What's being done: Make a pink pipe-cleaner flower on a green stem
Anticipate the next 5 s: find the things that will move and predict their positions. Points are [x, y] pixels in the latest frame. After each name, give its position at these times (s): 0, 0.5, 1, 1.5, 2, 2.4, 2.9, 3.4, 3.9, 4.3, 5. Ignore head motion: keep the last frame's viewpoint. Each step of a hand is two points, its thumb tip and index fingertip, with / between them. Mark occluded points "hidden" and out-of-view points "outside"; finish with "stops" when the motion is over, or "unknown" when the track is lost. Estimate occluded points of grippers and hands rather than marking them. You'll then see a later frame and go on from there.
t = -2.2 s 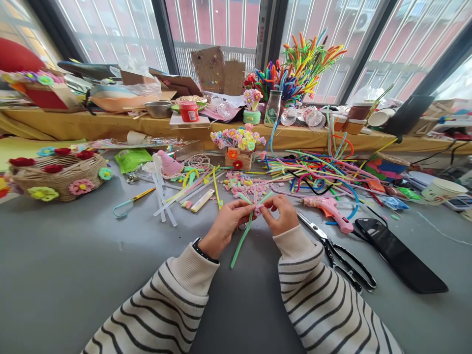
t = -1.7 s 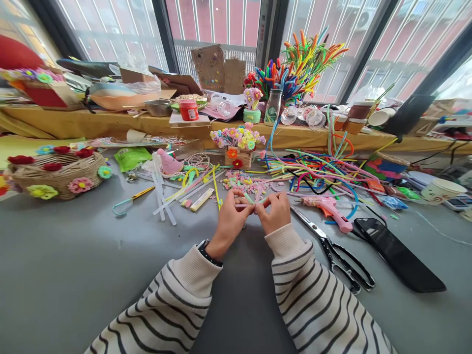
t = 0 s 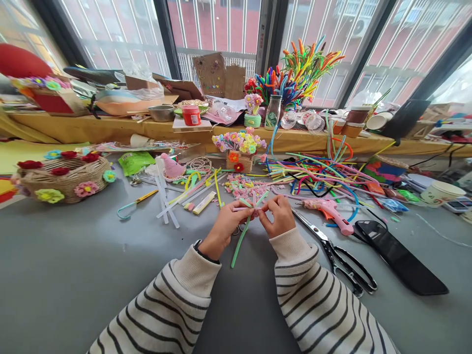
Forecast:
pink pipe-cleaner flower with green stem: [254, 213] [256, 210] [253, 212] [254, 214] [255, 213] [257, 217] [255, 212] [256, 210] [261, 211] [264, 211] [257, 213]

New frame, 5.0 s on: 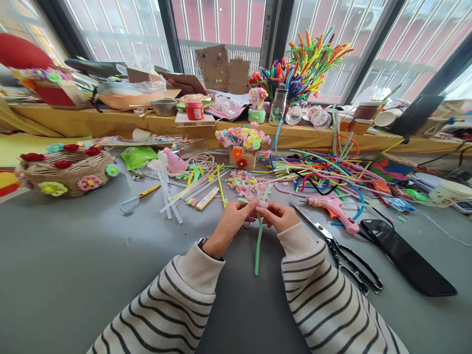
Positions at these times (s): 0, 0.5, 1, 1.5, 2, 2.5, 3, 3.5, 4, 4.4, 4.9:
pink pipe-cleaner flower with green stem: [260, 209] [263, 210] [261, 211] [263, 211] [264, 195] [255, 202] [258, 208] [255, 200] stops
left hand: [260, 201]/[262, 208] [262, 206]/[263, 212] [263, 206]/[261, 211] [265, 210]/[264, 215] [257, 201]/[262, 196] [257, 200]/[256, 203] [262, 208]/[260, 212] [259, 201]/[257, 204] [260, 201]/[256, 206] [258, 202]/[258, 201] [257, 201]/[254, 200]
right hand: [259, 207]/[259, 212] [267, 202]/[267, 207] [265, 205]/[266, 216] [271, 198]/[270, 202] [277, 195]/[279, 195] [264, 203]/[265, 202] [269, 201]/[268, 203] [265, 205]/[263, 203] [265, 202]/[269, 196] [267, 200]/[268, 198] [266, 203]/[262, 201]

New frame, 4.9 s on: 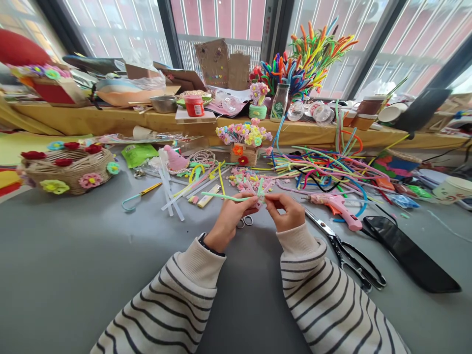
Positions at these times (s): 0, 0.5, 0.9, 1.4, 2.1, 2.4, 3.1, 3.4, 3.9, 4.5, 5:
left hand: [259, 199]/[256, 197] [257, 197]/[257, 199] [257, 197]/[257, 199] [258, 198]/[255, 198] [260, 199]/[255, 200] [262, 202]/[262, 202] [259, 199]/[250, 189] [258, 198]/[250, 188] [261, 204]/[267, 194] [262, 200]/[252, 185] [259, 197]/[248, 189]
right hand: [268, 200]/[265, 198] [268, 204]/[261, 202] [267, 204]/[260, 203] [268, 205]/[261, 198] [264, 205]/[263, 207] [265, 204]/[269, 211] [266, 205]/[262, 201] [263, 203]/[261, 205] [263, 204]/[268, 211] [265, 200]/[266, 207] [263, 204]/[262, 208]

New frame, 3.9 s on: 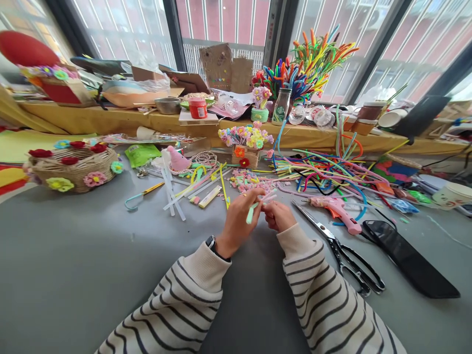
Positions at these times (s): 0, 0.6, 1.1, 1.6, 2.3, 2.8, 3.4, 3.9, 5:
pink pipe-cleaner flower with green stem: [259, 203] [260, 201] [258, 201] [263, 204] [257, 203] [265, 216] [258, 207] [252, 202] [264, 198]
left hand: [262, 206]/[268, 197] [264, 202]/[254, 187] [260, 199]/[249, 191] [266, 204]/[253, 194] [261, 206]/[250, 196] [266, 225]/[261, 209] [263, 214]/[256, 203] [258, 201]/[249, 196] [264, 197]/[251, 193]
right hand: [264, 206]/[269, 213] [266, 203]/[267, 209] [264, 206]/[263, 210] [270, 200]/[272, 204] [267, 205]/[266, 204] [269, 206]/[268, 210] [268, 205]/[270, 208] [269, 205]/[266, 198] [271, 198]/[276, 195]

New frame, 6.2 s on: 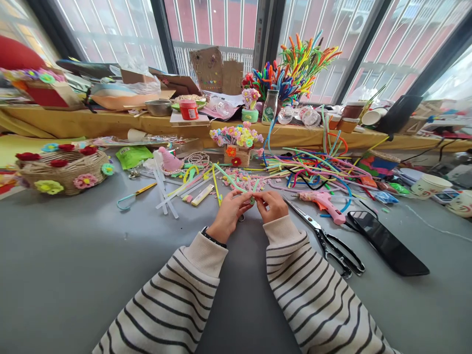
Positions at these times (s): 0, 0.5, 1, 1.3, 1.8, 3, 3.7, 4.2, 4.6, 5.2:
right hand: [258, 197]/[251, 196] [261, 195]/[260, 190] [262, 197]/[255, 195] [258, 197]/[257, 200] [254, 194]/[258, 200] [256, 195]/[256, 199] [261, 190]/[261, 194] [261, 190]/[259, 193] [261, 192]/[262, 193] [262, 191]/[264, 194]

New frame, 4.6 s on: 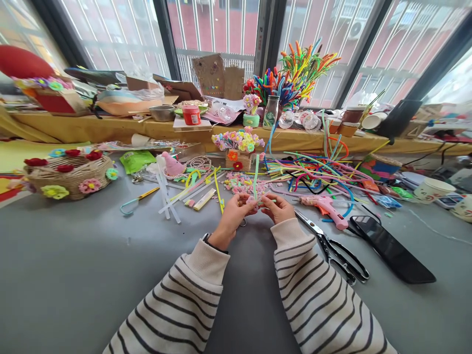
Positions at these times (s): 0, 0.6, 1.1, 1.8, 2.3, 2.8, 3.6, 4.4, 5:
left hand: [259, 202]/[251, 198] [258, 201]/[250, 198] [256, 201]/[248, 197] [256, 201]/[246, 197] stops

